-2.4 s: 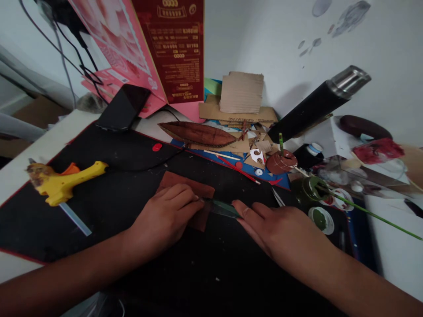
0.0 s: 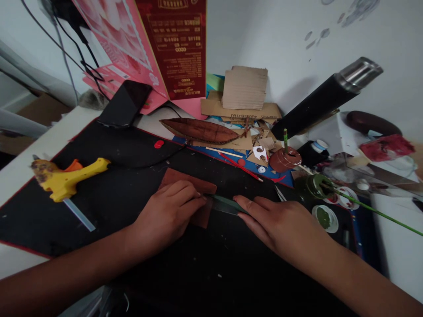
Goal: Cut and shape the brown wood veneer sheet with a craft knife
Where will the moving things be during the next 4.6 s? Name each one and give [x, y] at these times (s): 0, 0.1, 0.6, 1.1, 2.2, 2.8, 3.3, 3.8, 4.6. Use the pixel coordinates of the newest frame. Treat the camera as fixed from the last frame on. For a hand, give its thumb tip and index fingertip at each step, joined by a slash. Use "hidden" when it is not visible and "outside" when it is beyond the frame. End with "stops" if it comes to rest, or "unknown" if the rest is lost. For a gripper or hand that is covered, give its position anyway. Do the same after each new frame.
brown wood veneer sheet: [191, 187] [191, 187] [192, 185] [193, 185] [192, 186] [192, 186] [191, 186] [195, 191] [204, 213]
dark green craft knife: [232, 204] [232, 204] [227, 202] hidden [236, 203] [234, 204] [242, 205] [239, 179] [252, 186]
clear plastic ruler: [215, 205] [215, 205] [217, 205] [218, 203] [218, 204] [217, 204] [218, 205] [219, 211] [226, 216]
left hand: [195, 203]/[205, 203] [195, 203]/[206, 202] [196, 204]/[205, 204] [195, 203]/[205, 202] [196, 202]/[205, 203] [195, 203]/[205, 203] [197, 204]/[204, 204] [198, 204]/[205, 201] [207, 203]/[216, 196]

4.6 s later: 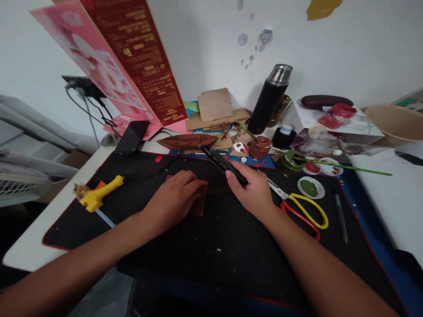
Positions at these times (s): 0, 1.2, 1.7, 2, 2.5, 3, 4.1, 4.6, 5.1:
brown wood veneer sheet: [197, 199] [174, 214] [157, 199] [144, 177] [186, 189] [182, 194] [191, 183] [191, 183] [206, 191]
dark green craft knife: [225, 166] [216, 172] [214, 174] [214, 174] [229, 161] [220, 171] [222, 167] [225, 164] [225, 162]
clear plastic ruler: [208, 191] [203, 206] stops
left hand: [198, 191]/[206, 185] [166, 206]/[155, 209] [151, 201]/[136, 208] [138, 183]/[128, 189] [178, 194]/[178, 192] [174, 200]/[168, 207] [197, 202]/[203, 197] [190, 214]/[193, 204] [212, 172]/[212, 168]
right hand: [228, 172]/[221, 163] [218, 178]/[212, 172] [217, 179]/[212, 175] [217, 179]/[210, 175] [230, 168]/[226, 161] [220, 176]/[216, 174] [223, 172]/[218, 172] [226, 169]/[220, 165] [227, 167]/[222, 165]

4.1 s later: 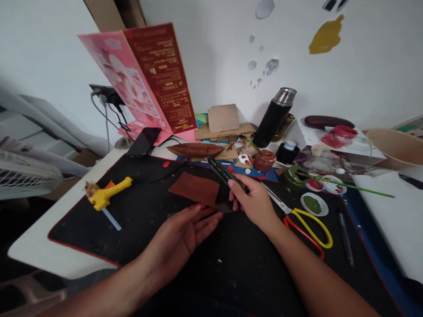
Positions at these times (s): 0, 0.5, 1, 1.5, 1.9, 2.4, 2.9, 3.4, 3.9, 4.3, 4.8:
brown wood veneer sheet: [196, 188] [196, 188] [210, 198] [207, 196] [208, 196] [199, 189] [199, 189] [200, 190] [199, 189] [201, 186] [201, 186]
dark green craft knife: [227, 176] [231, 174] [231, 171] [228, 173] [227, 174] [228, 175] [228, 174] [230, 173] [243, 164] [228, 176] [232, 173]
clear plastic ruler: [218, 209] [218, 209] [218, 209] [218, 209] [218, 209] [205, 212] [203, 225] [224, 204] [224, 191] [202, 187] [203, 184]
left hand: [202, 208]/[208, 204] [195, 219]/[198, 210] [217, 180]/[217, 176] [217, 179]/[220, 173] [217, 177]/[220, 168] [189, 220]/[185, 213] [183, 228]/[186, 229] [185, 185]/[189, 185] [183, 187]/[186, 182] [181, 203]/[182, 182] [185, 195]/[189, 184]
right hand: [228, 181]/[223, 180] [231, 178]/[226, 174] [233, 177]/[227, 174] [231, 179]/[225, 175] [229, 180]/[224, 175] [230, 180]/[224, 175] [229, 180]/[225, 173] [230, 178]/[226, 174] [243, 169]/[240, 166] [230, 182]/[227, 176] [232, 177]/[229, 171]

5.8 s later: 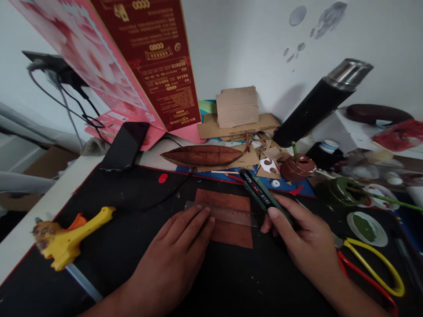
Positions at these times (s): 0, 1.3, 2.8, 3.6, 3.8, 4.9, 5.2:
dark green craft knife: [267, 199] [266, 199] [234, 209] [234, 209] [234, 209] [228, 208] [229, 208]
right hand: [270, 208]/[260, 197] [268, 208]/[260, 199] [244, 219]/[233, 203] [244, 220]/[232, 205] [244, 219]/[231, 206] [243, 214]/[235, 203] [245, 215]/[237, 205]

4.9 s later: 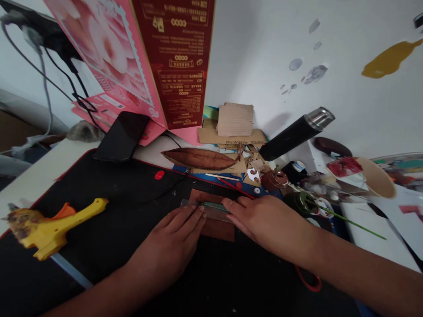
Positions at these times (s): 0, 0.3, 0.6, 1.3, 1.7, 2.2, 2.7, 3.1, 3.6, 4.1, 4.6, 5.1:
dark green craft knife: [219, 208] [219, 208] [221, 208] [224, 209] [225, 208] [225, 210] [224, 210] [223, 209] [222, 209] [224, 210] [233, 212] [242, 201]
clear plastic ruler: [211, 212] [211, 212] [211, 213] [211, 212] [211, 212] [211, 213] [212, 213] [211, 213] [212, 213] [212, 214] [213, 213] [224, 236]
right hand: [231, 214]/[225, 204] [233, 215]/[227, 206] [233, 216]/[227, 206] [235, 217]/[227, 205] [235, 218]/[227, 205] [234, 218]/[227, 207] [233, 218]/[226, 206] [232, 217]/[226, 206] [231, 216]/[223, 204] [234, 218]/[227, 206] [237, 219]/[230, 205] [246, 209]/[237, 198]

